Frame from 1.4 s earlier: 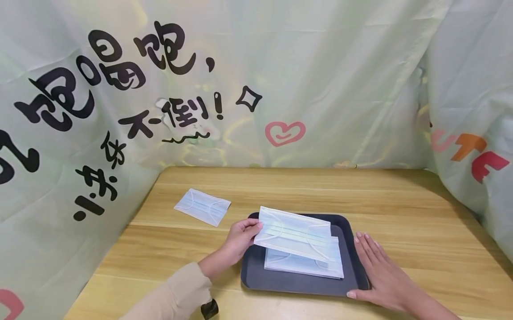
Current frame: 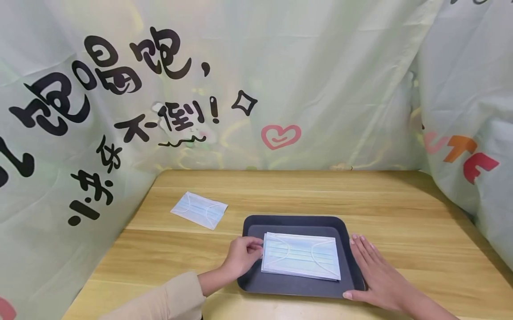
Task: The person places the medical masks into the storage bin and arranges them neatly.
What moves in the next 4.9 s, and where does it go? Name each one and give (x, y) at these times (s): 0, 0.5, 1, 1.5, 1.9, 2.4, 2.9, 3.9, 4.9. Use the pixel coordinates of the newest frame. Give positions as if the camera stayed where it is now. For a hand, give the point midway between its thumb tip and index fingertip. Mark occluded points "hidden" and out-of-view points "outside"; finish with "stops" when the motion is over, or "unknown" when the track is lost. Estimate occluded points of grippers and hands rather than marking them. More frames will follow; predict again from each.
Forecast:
light blue medical mask: (199, 210) (199, 210) (199, 210) (199, 210) (199, 211) (195, 215) (196, 221) (198, 219) (199, 218)
left hand: (267, 248) (262, 240) (240, 234) (217, 240) (213, 240) (217, 238) (222, 239) (170, 215) (178, 220)

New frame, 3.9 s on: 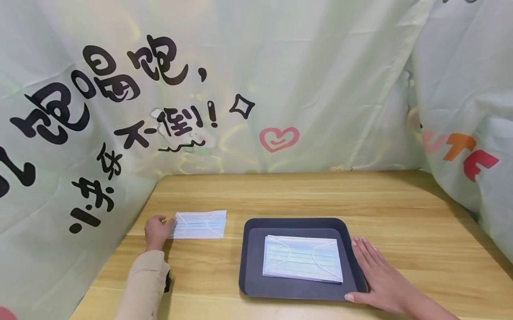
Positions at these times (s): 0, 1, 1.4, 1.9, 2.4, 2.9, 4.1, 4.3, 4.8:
light blue medical mask: (198, 224) (200, 223) (202, 223) (208, 221) (209, 220) (209, 222) (226, 216) (236, 222) (255, 231)
left hand: (171, 220) (179, 224) (183, 222) (184, 220) (185, 217) (185, 218) (199, 214) (210, 219) (231, 226)

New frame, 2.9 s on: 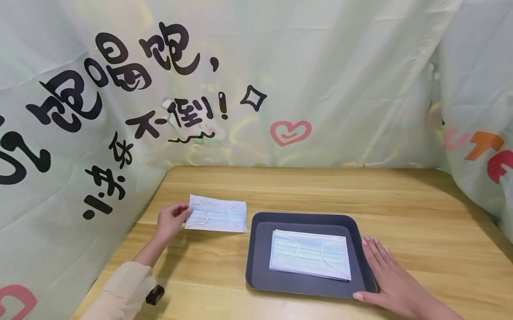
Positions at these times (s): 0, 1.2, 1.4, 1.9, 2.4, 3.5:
light blue medical mask: (217, 214) (235, 209) (245, 215) (264, 226) (297, 236) hidden
left hand: (193, 209) (207, 206) (218, 211) (239, 219) (273, 224) unknown

